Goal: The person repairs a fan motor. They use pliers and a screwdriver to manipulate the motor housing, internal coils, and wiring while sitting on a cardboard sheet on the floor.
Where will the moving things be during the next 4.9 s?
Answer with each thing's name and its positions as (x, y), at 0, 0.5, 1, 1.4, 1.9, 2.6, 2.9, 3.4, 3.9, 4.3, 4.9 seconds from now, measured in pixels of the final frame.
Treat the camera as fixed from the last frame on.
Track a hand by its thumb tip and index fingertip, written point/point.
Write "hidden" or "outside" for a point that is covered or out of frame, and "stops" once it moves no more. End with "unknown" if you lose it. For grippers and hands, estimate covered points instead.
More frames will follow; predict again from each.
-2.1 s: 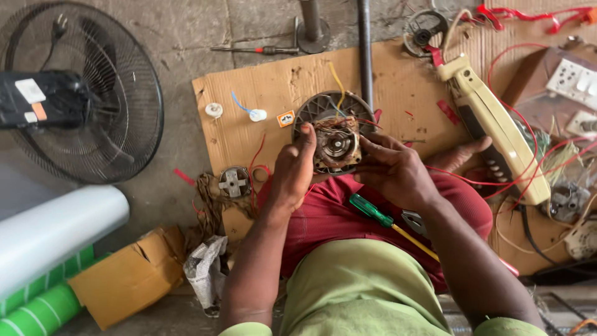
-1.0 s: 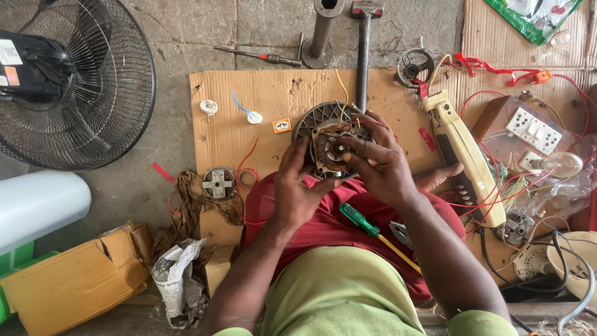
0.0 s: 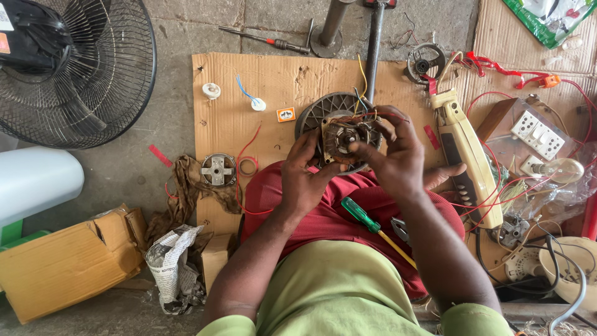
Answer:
motor with copper coils on round dark housing: (343, 136) (341, 136) (356, 132) (356, 132) (356, 132) (356, 132) (356, 132) (356, 132) (371, 152) (376, 166) (359, 164)
silver cross-shaped motor end bracket: (217, 171) (217, 171) (217, 171) (217, 171) (217, 171) (216, 154) (333, 177) (394, 183) (447, 142) (396, 112) (380, 126)
left hand: (345, 167)/(321, 126) (340, 169)/(319, 129) (272, 161)/(271, 156) (233, 193)/(226, 182) (213, 183)/(199, 179) (210, 175)/(195, 153) (311, 195)/(317, 164) (334, 165)/(331, 123) (376, 139)/(378, 115) (384, 135)/(389, 125) (364, 122)/(369, 123)
right hand: (353, 147)/(376, 111) (348, 132)/(354, 111) (472, 137)/(484, 139) (451, 169)/(453, 174) (441, 163)/(443, 166) (444, 174)/(445, 164) (371, 222)/(374, 168) (416, 207)/(422, 173) (462, 172)/(476, 138) (426, 136)/(417, 106) (407, 147)/(402, 114)

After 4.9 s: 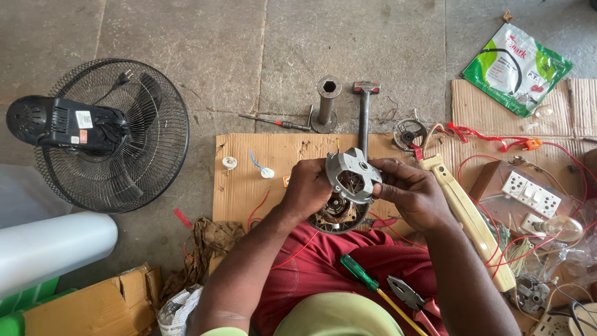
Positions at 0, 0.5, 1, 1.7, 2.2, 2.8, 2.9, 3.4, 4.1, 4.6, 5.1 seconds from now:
motor with copper coils on round dark housing: (339, 207) (339, 206) (338, 207) (335, 196) (336, 186) (336, 195) (335, 197) (339, 194) (335, 183) stops
silver cross-shaped motor end bracket: (354, 175) (351, 175) (349, 181) (353, 192) (350, 191) (350, 192) (349, 192) (350, 188) stops
left hand: (339, 172)/(344, 173) (344, 174)/(342, 148) (336, 176)/(324, 144) (333, 187)/(323, 157) (322, 181)/(321, 170) (350, 174)/(348, 159) (348, 164)/(348, 154) (347, 163)/(347, 157) (335, 187)/(332, 178) (332, 185)/(331, 174) (334, 189)/(331, 173)
right hand: (376, 190)/(370, 164) (373, 190)/(367, 166) (369, 194)/(363, 171) (371, 208)/(365, 182) (364, 210)/(361, 182) (362, 215)/(360, 187) (361, 215)/(358, 187) (368, 206)/(358, 179) (368, 200)/(361, 175) (367, 197)/(362, 173) (370, 201)/(363, 176)

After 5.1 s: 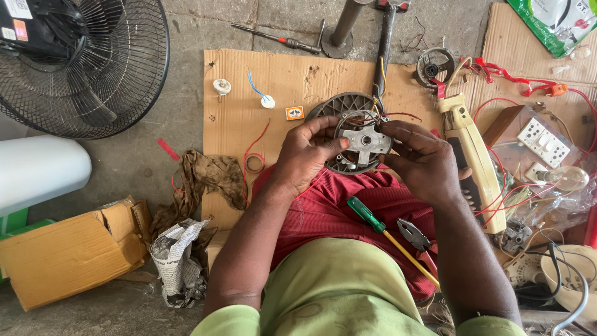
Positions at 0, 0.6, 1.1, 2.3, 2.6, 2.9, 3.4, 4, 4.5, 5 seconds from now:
red-handled pliers: (423, 245) (423, 245) (423, 245) (423, 245) (423, 245) (423, 245) (423, 245) (429, 246) (416, 181) (387, 178)
left hand: (346, 143)/(342, 122) (346, 144)/(339, 122) (342, 140)/(330, 116) (342, 147)/(337, 124) (333, 138)/(336, 122) (328, 133)/(337, 124) (348, 141)/(341, 130) (354, 137)/(349, 151) (348, 135)/(345, 134) (349, 133)/(348, 129)
right hand: (385, 159)/(382, 131) (377, 162)/(382, 120) (357, 170)/(365, 121) (355, 168)/(359, 125) (354, 170)/(358, 114) (350, 166)/(357, 116) (382, 171)/(397, 121) (427, 267)/(447, 243) (417, 204)/(427, 167) (386, 196)/(396, 164)

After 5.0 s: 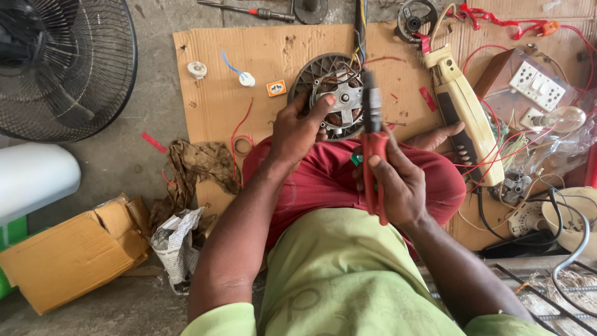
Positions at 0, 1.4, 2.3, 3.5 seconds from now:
red-handled pliers: (374, 138) (407, 202) stops
thin metal screw: hidden (395, 111) (332, 129) (324, 126)
left hand: (330, 97)/(329, 93) (324, 101)/(315, 86) (321, 102)/(317, 98) (329, 131)/(318, 119)
right hand: (375, 158)/(383, 124) (396, 110)/(398, 109) (344, 132)/(340, 123) (361, 116)/(363, 115)

